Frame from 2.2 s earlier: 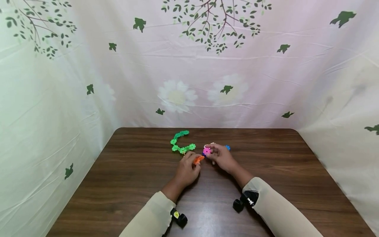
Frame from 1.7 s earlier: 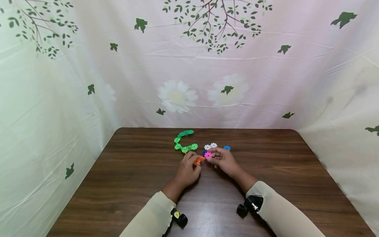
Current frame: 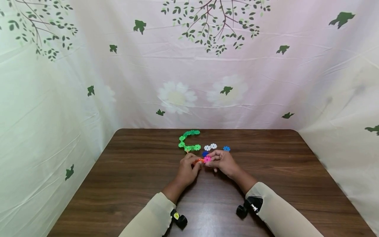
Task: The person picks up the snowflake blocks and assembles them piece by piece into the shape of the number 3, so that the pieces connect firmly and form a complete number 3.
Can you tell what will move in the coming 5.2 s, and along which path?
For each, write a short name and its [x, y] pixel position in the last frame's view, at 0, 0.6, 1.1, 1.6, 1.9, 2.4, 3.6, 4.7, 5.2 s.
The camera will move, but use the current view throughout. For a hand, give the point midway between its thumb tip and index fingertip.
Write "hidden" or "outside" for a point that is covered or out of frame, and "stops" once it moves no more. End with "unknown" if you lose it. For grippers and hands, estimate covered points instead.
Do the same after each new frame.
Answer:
green, yellow and orange snowflake block chain: [188, 149] [188, 148] [188, 149] [189, 149] [189, 149] [188, 149] [190, 151] [192, 156] [192, 155]
pink snowflake block: [208, 159] [208, 158] [208, 159] [208, 160] [207, 160] [208, 158] hidden [218, 160] [220, 163]
left hand: [205, 162] [203, 159] [204, 162] [205, 164] [205, 164] [186, 150] [190, 148] [196, 157] [196, 158]
right hand: [209, 161] [210, 160] [210, 160] [210, 162] [209, 161] [209, 160] [199, 159] [197, 163] [200, 166]

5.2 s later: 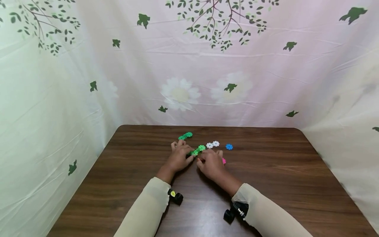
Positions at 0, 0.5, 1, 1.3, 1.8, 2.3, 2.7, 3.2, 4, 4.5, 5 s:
pink snowflake block: [223, 161] [226, 162] [225, 162] [226, 162] [225, 162] [224, 161] [221, 163] [217, 166] stops
light blue snowflake block: [229, 147] [229, 147] [229, 147] [229, 147] [229, 147] [229, 147] [229, 147] [229, 147] [229, 147] [223, 150] [218, 154]
left hand: [199, 155] [200, 155] [201, 155] [202, 156] [201, 155] [202, 155] [199, 154] [195, 153] [221, 167] [219, 168] [217, 167]
right hand: [202, 164] [204, 163] [204, 163] [204, 162] [203, 160] [204, 159] [203, 158] [223, 145] [232, 147] [227, 149] [221, 154]

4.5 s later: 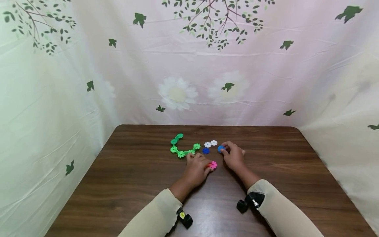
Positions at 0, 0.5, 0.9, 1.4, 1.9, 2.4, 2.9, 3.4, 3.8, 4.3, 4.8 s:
green, yellow and orange snowflake block chain: [191, 152] [191, 152] [190, 151] [190, 151] [187, 150] [185, 150] stops
pink snowflake block: [213, 165] [213, 164] [212, 161] [212, 162] [207, 164] [202, 166] [202, 167] [200, 167] [199, 165] stops
light blue snowflake block: [221, 149] [216, 153] [215, 155] [213, 156] [210, 159] [206, 161] [206, 163] [206, 164] [206, 162] stops
left hand: [216, 167] [215, 166] [214, 163] [215, 164] [214, 164] [209, 166] [208, 167] [209, 166] [208, 165] [207, 163] [206, 162]
right hand: [225, 149] [219, 153] [218, 155] [217, 158] [214, 160] [213, 152] [211, 153] stops

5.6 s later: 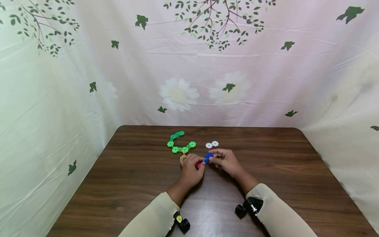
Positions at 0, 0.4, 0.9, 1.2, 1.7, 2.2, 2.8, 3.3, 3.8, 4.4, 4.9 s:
dark blue snowflake block: [209, 157] [209, 156] [209, 157] [208, 159] [207, 157] [208, 161] stops
white snowflake block: [209, 145] [209, 145] [209, 145] [209, 145] [209, 145] [209, 145] [209, 145] [208, 146] [209, 149] [212, 155] [212, 157]
right hand: [212, 157] [212, 157] [212, 158] [211, 159] [211, 155] [216, 150] [217, 146] [211, 146] [212, 149] [215, 156] [215, 158]

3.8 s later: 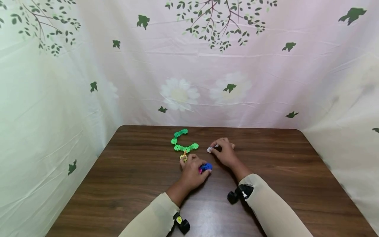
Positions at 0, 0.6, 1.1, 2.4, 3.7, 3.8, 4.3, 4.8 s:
green, yellow and orange snowflake block chain: [187, 149] [186, 149] [187, 148] [198, 144] stops
dark blue snowflake block: [208, 167] [208, 163] [208, 164] [206, 168] [203, 168] stops
white snowflake block: [210, 149] [213, 156] [212, 157] [213, 165] [207, 164] stops
white snowflake block: [216, 145] [216, 145] [216, 145] [216, 144] [218, 153] [217, 154] [212, 159] [211, 161]
right hand: [213, 149] [216, 156] [215, 158] [221, 148] [216, 154] [216, 155] [214, 159] [213, 161]

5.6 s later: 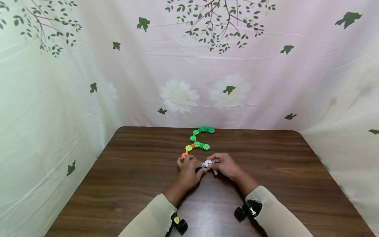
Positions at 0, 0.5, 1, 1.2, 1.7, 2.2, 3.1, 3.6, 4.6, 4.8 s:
green, yellow and orange snowflake block chain: [197, 144] [197, 145] [196, 145] [196, 145] [196, 145] [197, 145] [199, 144] [200, 139] [203, 148] [205, 151]
pink snowflake block: hidden hidden hidden hidden [189, 165] [189, 164] [187, 165] [184, 155] [197, 141] [201, 138]
light blue snowflake block: hidden hidden hidden hidden [194, 166] [194, 166] [192, 168] [188, 160] [199, 149] [202, 145]
dark blue snowflake block: [199, 169] [198, 168] [196, 167] [199, 169] [199, 169] [198, 169] [196, 172] [191, 166] [200, 158] [204, 153]
white snowflake block: [208, 163] [207, 163] [207, 163] [208, 163] [208, 163] [208, 163] [207, 169] [202, 167] [205, 168] [209, 165]
left hand: [208, 168] [206, 167] [206, 165] [202, 158] [193, 148] [188, 144] [188, 144] [181, 135] [191, 138] [196, 140]
right hand: [210, 165] [210, 165] [209, 164] [212, 161] [213, 151] [210, 149] [210, 149] [210, 149] [210, 164] [212, 164]

